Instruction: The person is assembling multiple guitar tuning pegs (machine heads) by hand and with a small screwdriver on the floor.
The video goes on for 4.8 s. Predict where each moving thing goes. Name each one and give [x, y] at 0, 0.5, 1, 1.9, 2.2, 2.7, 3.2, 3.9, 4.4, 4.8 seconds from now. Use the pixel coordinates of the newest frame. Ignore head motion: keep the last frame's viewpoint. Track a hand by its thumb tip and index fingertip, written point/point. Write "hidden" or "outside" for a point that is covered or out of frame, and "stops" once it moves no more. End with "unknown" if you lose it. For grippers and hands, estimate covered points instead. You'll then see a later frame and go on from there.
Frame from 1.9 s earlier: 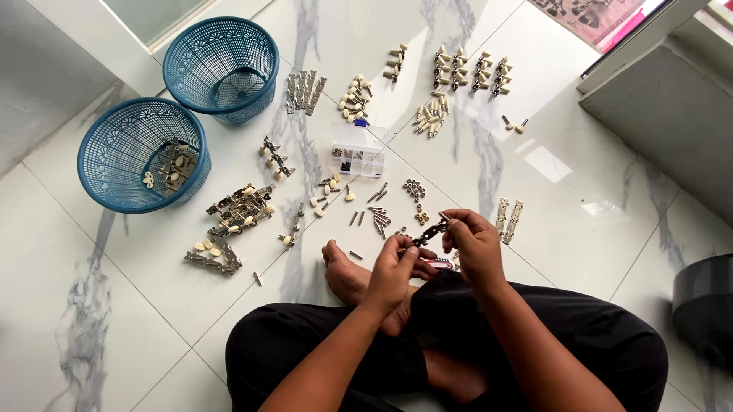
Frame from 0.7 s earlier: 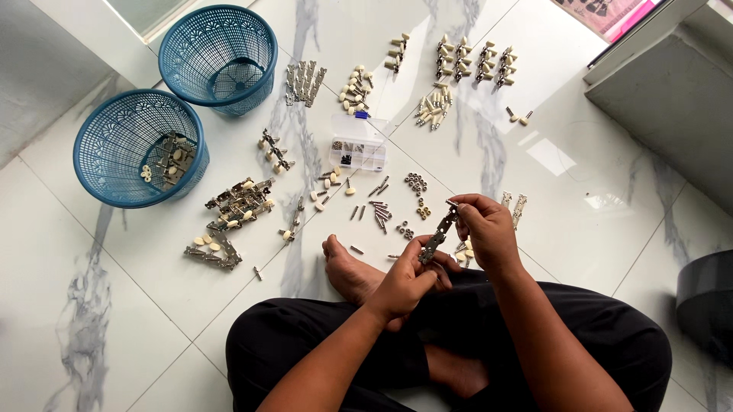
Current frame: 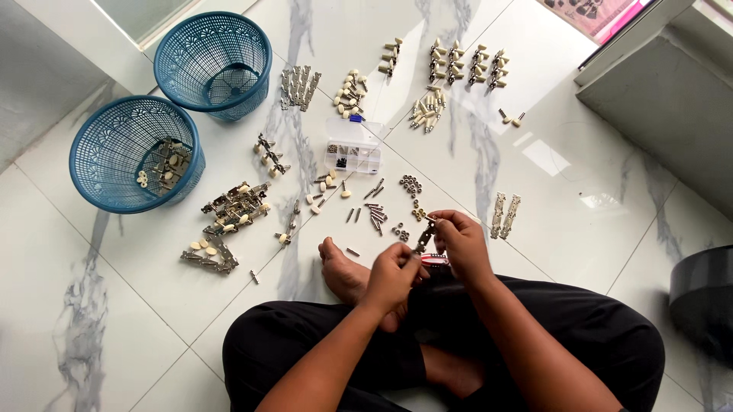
metal tuner base plate: [425, 237] [426, 240] [414, 234] [406, 239] [406, 242] [413, 236] [389, 255] [393, 217] stops
tuning key with cream knob: [433, 219] [427, 217] [424, 231] hidden hidden [420, 239] [389, 250] [386, 242] stops
left hand: [416, 255]/[417, 258] [429, 263]/[429, 265] [415, 246]/[423, 254] [407, 245]/[416, 256] [404, 246]/[414, 258] [404, 244]/[412, 249] [381, 243]/[384, 237] [384, 224]/[391, 219] [389, 227]/[393, 224] [392, 228]/[400, 230]
right hand: [439, 223]/[433, 217] [438, 221]/[428, 215] [423, 232]/[421, 216] [416, 238]/[409, 237] [412, 240]/[404, 238] [423, 224]/[418, 214] [412, 255]/[404, 248] [395, 248]/[393, 255] [393, 252]/[396, 257] [384, 261]/[406, 229]

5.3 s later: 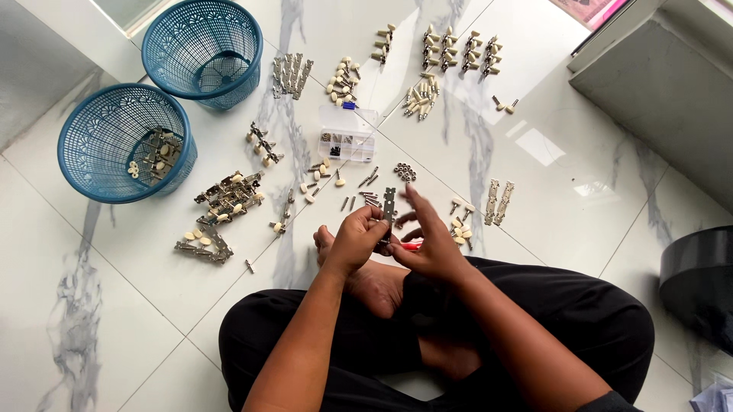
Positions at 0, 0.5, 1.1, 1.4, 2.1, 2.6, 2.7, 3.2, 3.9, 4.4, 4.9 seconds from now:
metal tuner base plate: [388, 214] [375, 207] [389, 215] [399, 217] [402, 220] [398, 223] [396, 224] [397, 219] [396, 227] stops
tuning key with cream knob: [382, 227] [382, 220] [402, 219] [410, 218] [408, 215] hidden hidden hidden hidden hidden hidden
left hand: [389, 223]/[390, 222] [381, 206]/[383, 211] [394, 222]/[394, 204] [397, 226]/[390, 209] [396, 228]/[406, 243] [395, 229]/[401, 245] [392, 230]/[399, 246] [391, 224]/[394, 244] [394, 230]/[401, 244] stops
right hand: [390, 246]/[404, 192] [388, 239]/[394, 220] [408, 222]/[398, 227] [414, 220]/[410, 233] [418, 215]/[408, 222] [406, 215]/[411, 229] [403, 217]/[409, 231] [402, 220]/[401, 239] [408, 224]/[402, 219] stops

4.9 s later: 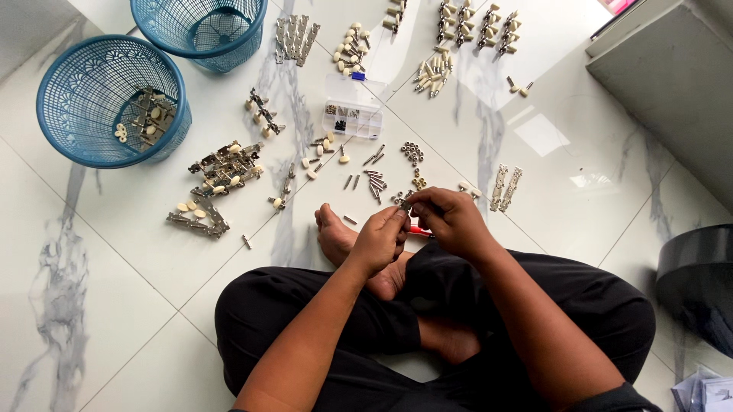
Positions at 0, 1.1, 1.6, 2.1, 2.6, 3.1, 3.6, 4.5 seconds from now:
metal tuner base plate: [405, 207] [401, 206] [405, 204] [406, 207] [400, 228] [390, 221] [395, 230] [395, 179]
left hand: [402, 212]/[409, 229] [400, 210]/[408, 226] [402, 208]/[408, 225] [404, 210]/[410, 226] [389, 205]/[403, 232] [375, 198]/[391, 231] [383, 199]/[394, 234] [383, 183]/[390, 184]
right hand: [419, 203]/[409, 202] [415, 202]/[406, 199] [424, 197]/[415, 194] [423, 202]/[407, 196] [413, 211]/[400, 211] [398, 209]/[384, 211] [410, 214]/[398, 214] [404, 207]/[402, 206]

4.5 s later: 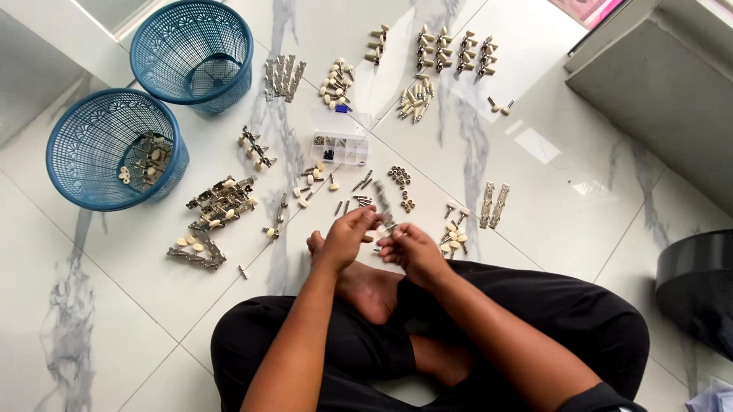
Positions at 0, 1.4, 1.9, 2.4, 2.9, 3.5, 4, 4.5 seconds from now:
metal tuner base plate: [384, 205] [333, 213] [331, 206] [333, 204] [340, 205] [342, 204] [350, 208] [354, 210]
tuning key with cream knob: [384, 232] [331, 238] [330, 231] [331, 231] [342, 230] [345, 231] [352, 232] [354, 236]
small metal gear: hidden hidden hidden hidden [362, 228] [376, 216] [364, 228] [364, 231]
left hand: [370, 210]/[378, 210] [332, 207]/[342, 208] [328, 201]/[337, 201] [331, 201]/[340, 201] [337, 200]/[344, 202] [341, 200]/[347, 203] [348, 202]/[353, 207] [352, 206]/[357, 211]
right hand: [393, 231]/[392, 230] [408, 237]/[408, 234] [400, 214]/[398, 211] [395, 216]/[392, 213] [365, 228]/[365, 223] [380, 217]/[378, 214] [368, 227]/[368, 223] [364, 234]/[366, 229]

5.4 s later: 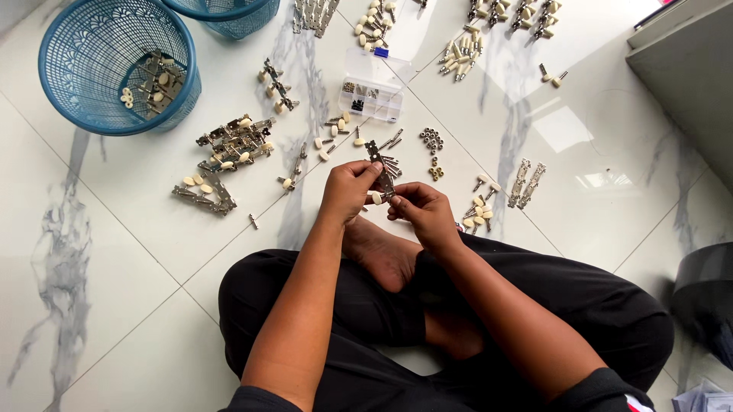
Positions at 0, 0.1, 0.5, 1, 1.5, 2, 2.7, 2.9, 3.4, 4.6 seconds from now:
metal tuner base plate: [380, 169] [382, 172] [382, 170] [289, 146] [365, 166] [375, 167] [379, 167] [386, 182] [390, 185] [395, 171]
tuning key with cream knob: [377, 198] [378, 197] [381, 196] [297, 175] [361, 192] [371, 190] [377, 193] [382, 206] [386, 213] hidden
string post with cream sleeve: hidden hidden hidden hidden hidden hidden [404, 170] [406, 189] [409, 208] [408, 204]
left hand: [381, 163]/[386, 170] [382, 163]/[385, 170] [379, 162]/[383, 167] [284, 140]/[291, 141] [361, 158]/[362, 163] [373, 159]/[378, 165] [377, 161]/[379, 167] [384, 168]/[384, 177] [389, 174]/[389, 184] [405, 182]/[408, 180]
right hand: [393, 198]/[393, 191] [393, 198]/[394, 189] [391, 203]/[391, 193] [438, 165]/[429, 157] [461, 99]/[457, 91] [445, 59]/[443, 65] [410, 171]/[407, 163] [413, 186]/[412, 181] [412, 210]/[407, 203] [406, 205]/[409, 189]

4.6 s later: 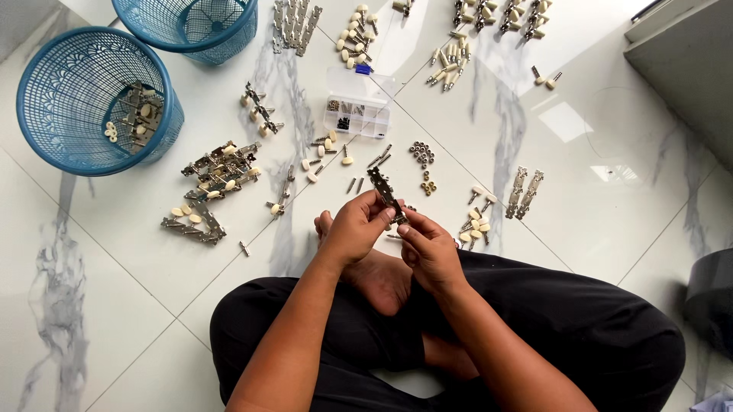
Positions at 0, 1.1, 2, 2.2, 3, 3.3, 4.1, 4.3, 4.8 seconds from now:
metal tuner base plate: [386, 195] [384, 198] [380, 195] [381, 195] [388, 198] [390, 198] [392, 195] [392, 194] [402, 190]
string post with cream sleeve: [402, 227] [412, 225] [416, 216] [411, 218] [408, 221] [409, 216] [407, 217] [407, 216] [415, 217]
left hand: [395, 208]/[399, 205] [395, 209]/[395, 206] [382, 207]/[383, 208] [383, 209]/[383, 210] [391, 210]/[391, 208] [395, 210]/[394, 208] [394, 209]/[393, 206] [395, 207]/[394, 205] [413, 222]/[408, 202]
right hand: [400, 229]/[402, 210] [412, 224]/[407, 206] [421, 220]/[422, 210] [416, 222]/[417, 210] [407, 223]/[409, 217] [411, 218]/[415, 216] [407, 219]/[411, 218] [407, 218]/[409, 207] [414, 216]/[417, 198]

